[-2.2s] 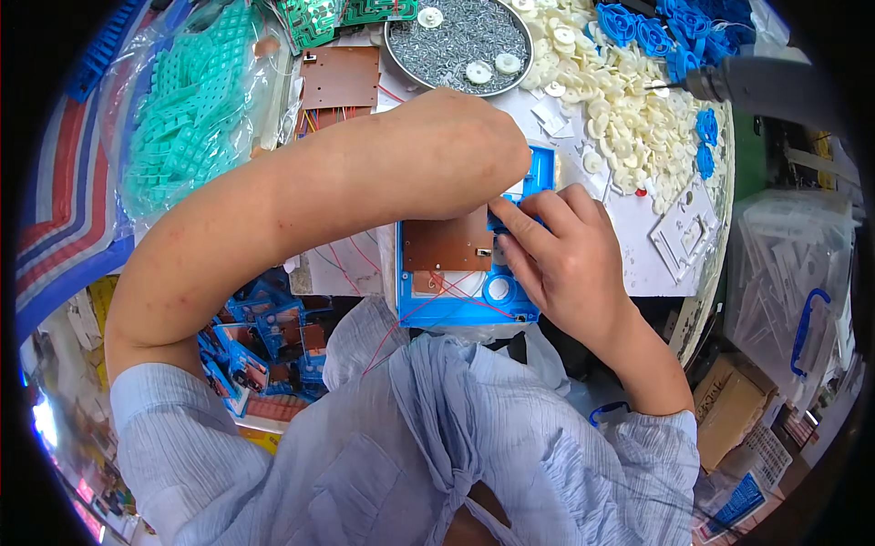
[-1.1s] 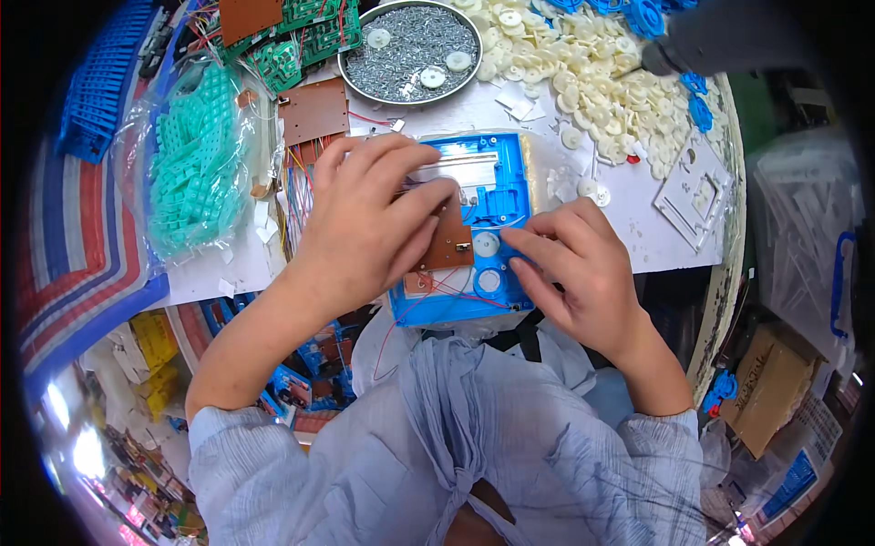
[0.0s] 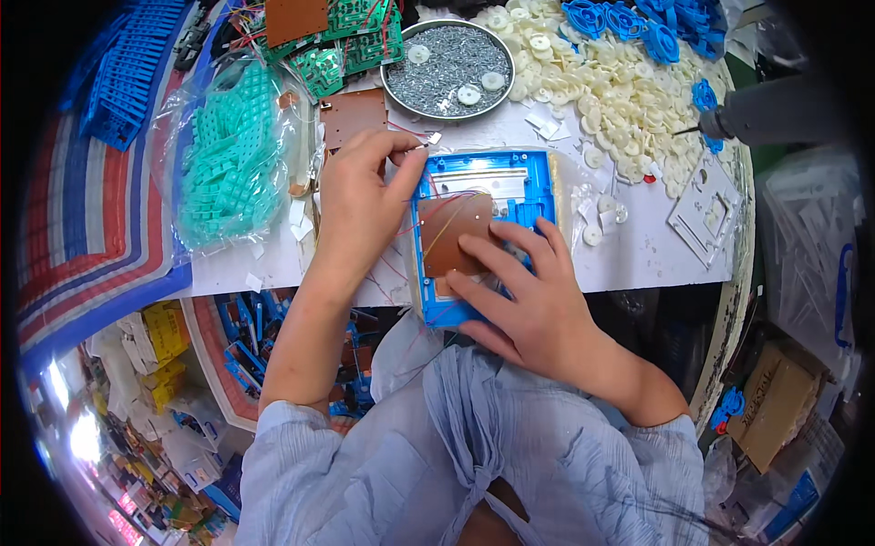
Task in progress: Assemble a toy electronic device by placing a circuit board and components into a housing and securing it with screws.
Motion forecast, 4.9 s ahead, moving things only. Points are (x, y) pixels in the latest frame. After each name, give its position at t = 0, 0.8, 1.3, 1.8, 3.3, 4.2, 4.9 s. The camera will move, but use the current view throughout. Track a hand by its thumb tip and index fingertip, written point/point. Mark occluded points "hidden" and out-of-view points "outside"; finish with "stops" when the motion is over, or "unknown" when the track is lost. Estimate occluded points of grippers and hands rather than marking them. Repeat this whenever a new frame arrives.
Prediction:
black plastic mechanism: hidden hidden hidden hidden hidden (540, 240) (504, 226)
left hand: (422, 156)/(413, 147) (471, 216)/(466, 201) (473, 227)/(478, 207) (466, 228)/(469, 212) (465, 226)/(463, 214) (440, 195)/(440, 186) (464, 216)/(458, 206)
right hand: (473, 322)/(463, 278) (496, 226)/(496, 198) (538, 251)/(523, 181) (592, 261)/(580, 197) outside (593, 232)/(574, 210) (527, 255)/(524, 201)

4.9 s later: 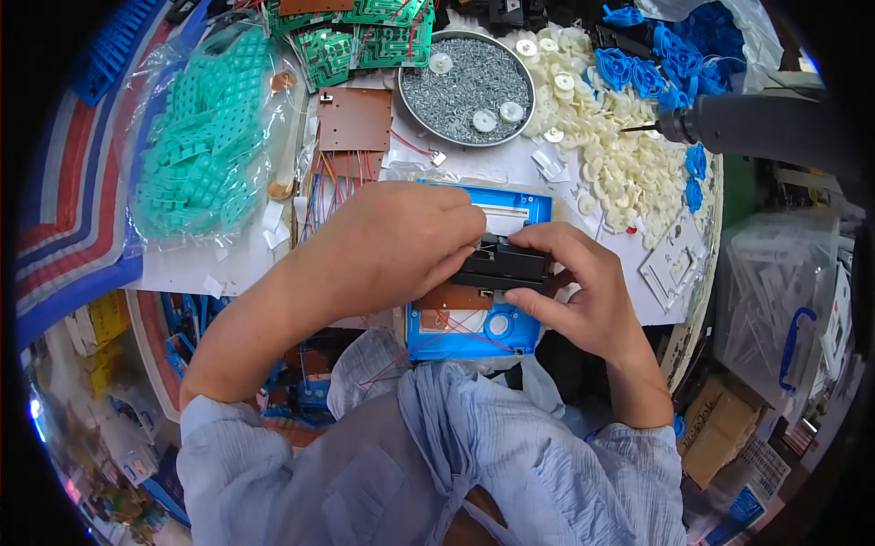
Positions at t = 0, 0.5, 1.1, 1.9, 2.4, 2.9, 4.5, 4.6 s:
black plastic mechanism: (500, 266) (502, 270) (511, 272) (495, 284) (488, 279) (483, 280) (505, 284) (504, 283)
gray electric screwdriver: (775, 126) (775, 126) (775, 126) (775, 126) (775, 126) (775, 126) (726, 301) (726, 302)
left hand: (462, 252)/(459, 241) (466, 260)/(467, 243) (456, 262)/(458, 247) (470, 259)/(469, 244) (466, 262)/(467, 252) (475, 240)/(458, 236) (497, 260)/(504, 248) (496, 260)/(503, 249)
right hand: (516, 296)/(521, 242) (516, 299)/(521, 248) (513, 295)/(517, 243) (505, 303)/(498, 259) (508, 310)/(500, 258) (509, 308)/(498, 256) (745, 386)/(744, 278) (741, 395)/(743, 288)

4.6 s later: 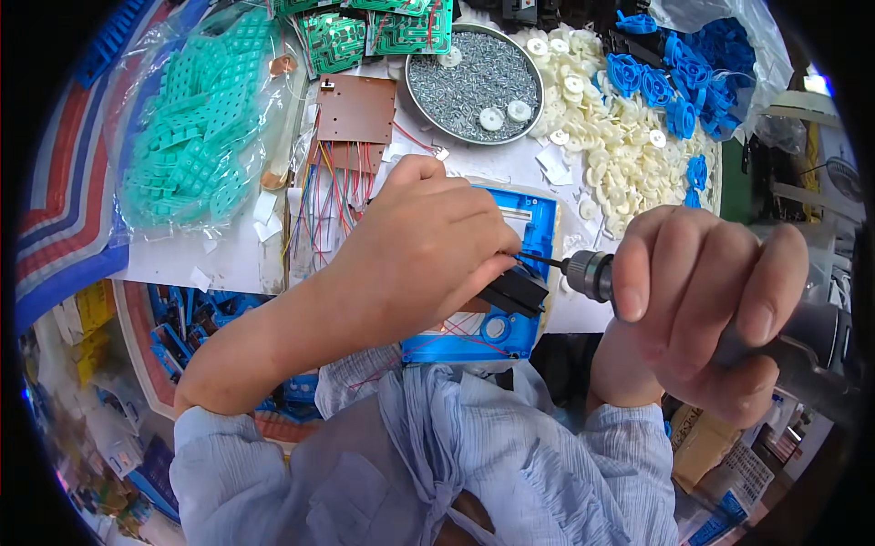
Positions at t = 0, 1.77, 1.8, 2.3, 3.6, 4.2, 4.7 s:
black plastic mechanism: (506, 287) (482, 282) (481, 282) (476, 286) (495, 217) (489, 218) (501, 216)
gray electric screwdriver: (731, 318) (686, 372) (686, 372) (679, 362) hidden (721, 286) (763, 223)
left hand: (498, 262)/(507, 252) (466, 301)/(471, 261) (466, 300)/(471, 262) (466, 292)/(463, 272) (460, 288)/(467, 215) (455, 276)/(471, 224) (470, 82)/(466, 73)
right hand: (749, 414)/(757, 311) (530, 406)/(567, 332) (523, 404)/(561, 334) (470, 366)/(511, 319) (515, 240)/(517, 187) (560, 247)/(544, 181) (782, 318)/(799, 124)

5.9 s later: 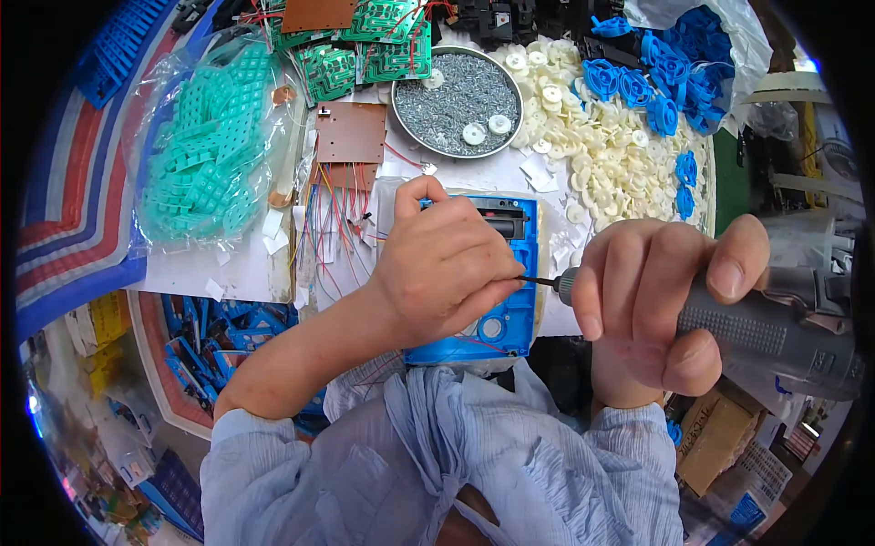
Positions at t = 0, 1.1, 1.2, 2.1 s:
blue plastic toy housing: (472, 281) (477, 281) (489, 275) hidden
black plastic mechanism: (492, 222) (496, 231) (497, 257) hidden
gray electric screwdriver: (725, 317) (769, 147) (804, 145) (804, 145)
left hand: (509, 289)/(509, 273) (480, 254)/(501, 195) (463, 282)/(495, 210) (256, 386)/(255, 390)
right hand: (678, 381)/(731, 272) (684, 108)/(721, 65) (753, 147)/(802, 140) (633, 52)/(632, 24)

